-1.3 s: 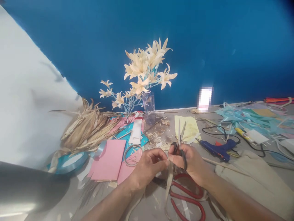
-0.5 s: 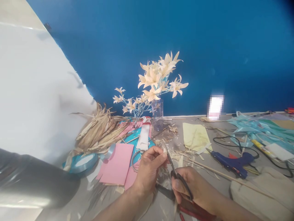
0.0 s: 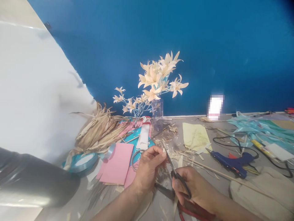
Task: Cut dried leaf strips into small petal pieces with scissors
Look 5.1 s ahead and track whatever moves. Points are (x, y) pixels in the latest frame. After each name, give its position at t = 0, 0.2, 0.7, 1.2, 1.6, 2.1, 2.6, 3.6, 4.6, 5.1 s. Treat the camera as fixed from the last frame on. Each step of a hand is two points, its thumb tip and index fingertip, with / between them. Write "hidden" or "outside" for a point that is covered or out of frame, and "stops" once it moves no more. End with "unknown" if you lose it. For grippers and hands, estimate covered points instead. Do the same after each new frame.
black-handled scissors: (174, 171) (174, 171) (175, 172) (173, 171) (174, 171) (174, 171) (190, 152) (195, 154) (204, 144) (213, 138)
long dried leaf strip: (176, 198) (177, 198) (176, 200) (180, 163) (176, 201) (176, 201) (179, 189) (180, 196) (186, 180) (192, 178)
small dried leaf petal piece: (164, 151) (164, 151) (164, 152) (163, 150) (164, 150) (163, 150) (176, 164) (177, 165) (171, 145) hidden
left hand: (167, 154)/(163, 158) (167, 154)/(162, 158) (167, 155)/(163, 158) (165, 151)/(162, 156) (167, 152)/(162, 158) (167, 152)/(163, 158) (178, 164)/(174, 168) (179, 170)/(179, 165) (173, 146)/(167, 146) (174, 130)/(170, 132)
right hand: (172, 179)/(183, 202) (173, 180)/(183, 203) (174, 180)/(185, 205) (171, 181)/(177, 197) (172, 178)/(182, 204) (168, 181)/(182, 202) (179, 165)/(180, 160) (181, 164)/(185, 162) (191, 151)/(192, 149) (201, 146)/(200, 146)

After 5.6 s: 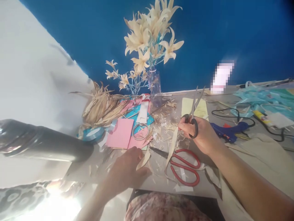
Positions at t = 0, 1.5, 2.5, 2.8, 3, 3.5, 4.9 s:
black-handled scissors: (192, 117) (182, 120) (180, 124) (182, 122) (182, 122) (183, 121) (168, 139)
long dried leaf strip: (173, 145) (170, 150) (169, 150) (169, 149) (169, 149) (169, 149) (165, 153)
small dried leaf petal piece: hidden (166, 128) (169, 135) (169, 131) (170, 133) (170, 132) (155, 124)
right hand: (180, 125)/(181, 127) (172, 130)/(174, 128) (168, 136)/(172, 133) (172, 133)/(172, 129) (169, 134)/(172, 131) (173, 129)/(173, 128) (164, 145)/(171, 155)

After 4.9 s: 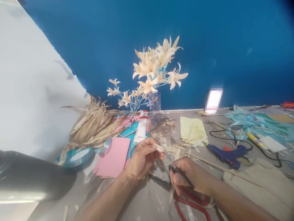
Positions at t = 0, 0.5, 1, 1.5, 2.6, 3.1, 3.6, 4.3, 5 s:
black-handled scissors: (174, 167) (173, 167) (173, 170) (190, 146) (172, 163) (169, 163) (170, 163) (171, 162) (187, 146)
long dried leaf strip: (173, 187) (173, 188) (173, 189) (176, 179) (173, 191) (173, 190) (172, 191) (173, 190) (175, 183)
small dried leaf petal piece: (159, 148) (159, 149) (157, 152) (172, 154) (161, 142) (162, 144) (161, 143) (164, 146) (171, 158)
left hand: (158, 147)/(156, 149) (157, 148)/(156, 150) (157, 150)/(155, 152) (171, 156)/(168, 158) (165, 148)/(161, 152) (166, 149)/(161, 154) (165, 148)/(161, 152) (167, 150)/(163, 155) (172, 157)/(169, 161)
right hand: (172, 177)/(178, 188) (172, 180)/(177, 187) (170, 185)/(181, 193) (176, 156)/(178, 153) (171, 166)/(172, 182) (161, 174)/(171, 185) (163, 175)/(173, 186) (167, 171)/(176, 187) (174, 157)/(177, 152)

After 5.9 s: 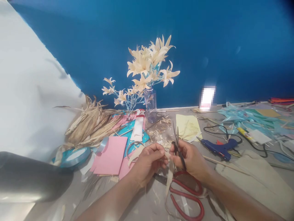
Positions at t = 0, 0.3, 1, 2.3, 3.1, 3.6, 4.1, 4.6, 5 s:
black-handled scissors: (177, 147) (177, 145) (165, 157) (166, 156) (168, 158) (171, 167) (169, 166) (169, 165) (169, 158)
long dried leaf strip: (170, 178) (170, 177) (168, 183) stops
small dried leaf petal piece: (167, 155) (162, 148) (156, 142) (159, 141) (157, 147) (155, 155) (154, 152) (154, 150) (156, 142)
left hand: (167, 151)/(164, 154) (164, 149)/(160, 151) (160, 143)/(157, 148) (161, 146)/(159, 148) (156, 151)/(155, 152) (153, 158)/(155, 158) (152, 152)/(155, 153) (155, 149)/(154, 150) (154, 142)/(152, 145)
right hand: (169, 159)/(172, 154) (168, 154)/(171, 154) (158, 168)/(168, 173) (161, 163)/(168, 172) (171, 163)/(171, 179) (175, 178)/(181, 191) (169, 181)/(179, 185) (168, 180)/(177, 183) (166, 168)/(174, 177)

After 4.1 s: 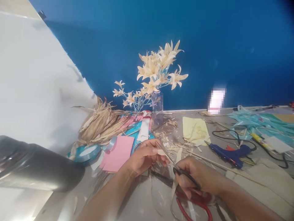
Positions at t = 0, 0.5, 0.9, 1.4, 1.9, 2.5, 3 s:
black-handled scissors: (176, 168) (176, 167) (176, 160) (175, 159) (173, 160) (173, 163) (176, 161)
small dried leaf petal piece: (161, 152) (161, 151) (163, 143) (164, 143) (165, 144) (163, 146) (168, 147)
left hand: (159, 153)/(162, 154) (162, 150)/(161, 151) (161, 143)/(158, 146) (165, 147)/(163, 150) (167, 147)/(163, 149) (165, 150)/(162, 151) (171, 151)/(168, 155)
right hand: (175, 183)/(186, 188) (174, 182)/(183, 186) (173, 170)/(180, 180) (171, 168)/(180, 179) (171, 166)/(178, 182) (171, 168)/(182, 188) (179, 166)/(171, 173)

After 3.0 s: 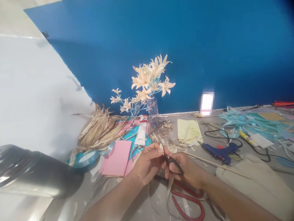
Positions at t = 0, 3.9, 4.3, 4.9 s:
black-handled scissors: (169, 160) (221, 186) stops
long dried leaf strip: (170, 184) (162, 157) stops
left hand: (164, 152)/(161, 155) outside (66, 218)/(79, 216) (167, 190)/(166, 208)

